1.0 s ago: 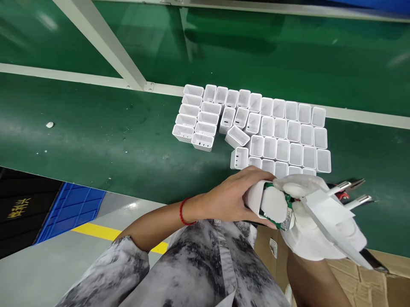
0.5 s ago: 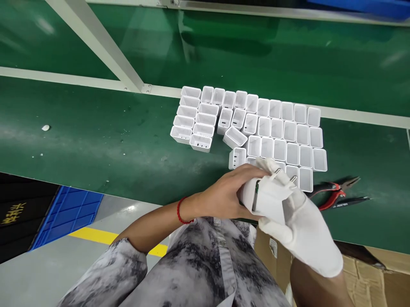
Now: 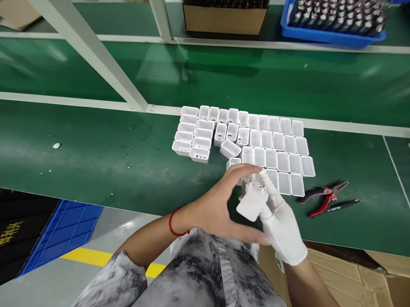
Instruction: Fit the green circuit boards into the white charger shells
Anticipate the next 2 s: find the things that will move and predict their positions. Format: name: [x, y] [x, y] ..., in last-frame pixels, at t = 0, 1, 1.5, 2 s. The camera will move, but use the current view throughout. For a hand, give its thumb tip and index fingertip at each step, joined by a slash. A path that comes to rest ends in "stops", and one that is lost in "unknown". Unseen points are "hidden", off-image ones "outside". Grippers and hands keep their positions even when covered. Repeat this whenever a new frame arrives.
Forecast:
white charger with green circuit board and plug prongs: [252, 201] [248, 187] [258, 190] [293, 212]
left hand: [269, 240]/[272, 177] [253, 206]/[255, 181] [256, 207]/[261, 182] [282, 199]/[261, 159]
right hand: [252, 192]/[253, 166] [254, 184]/[248, 165] [260, 196]/[265, 162] [304, 221]/[286, 183]

